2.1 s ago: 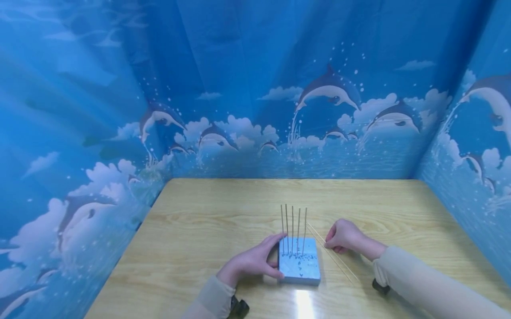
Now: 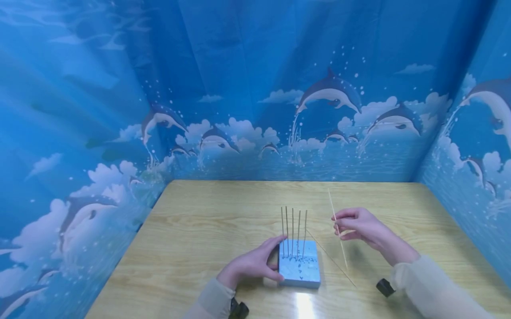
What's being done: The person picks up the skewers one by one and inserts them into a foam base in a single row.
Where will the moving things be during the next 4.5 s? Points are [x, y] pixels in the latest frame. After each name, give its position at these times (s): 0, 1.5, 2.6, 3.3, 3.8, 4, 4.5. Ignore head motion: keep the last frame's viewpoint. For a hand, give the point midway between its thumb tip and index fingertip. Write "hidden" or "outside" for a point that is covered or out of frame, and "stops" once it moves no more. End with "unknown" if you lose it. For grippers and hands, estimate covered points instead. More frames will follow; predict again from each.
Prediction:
thin bamboo skewer: [338, 229] [313, 232] stops
right hand: [333, 223] [311, 236] [309, 238] [309, 238] [316, 226] [322, 221] [329, 236]

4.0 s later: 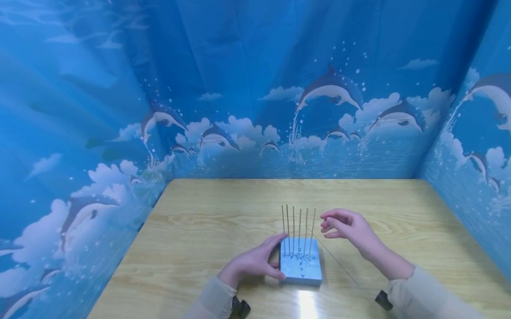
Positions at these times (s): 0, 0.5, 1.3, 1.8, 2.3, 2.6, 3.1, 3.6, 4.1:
thin bamboo skewer: [334, 257] [334, 257] [334, 257] [333, 256] [334, 256] [334, 255] [334, 251] [334, 229] [335, 221]
right hand: [323, 219] [330, 234] [327, 244] [326, 247] [327, 248] [328, 247] [330, 246] [333, 229] [335, 224]

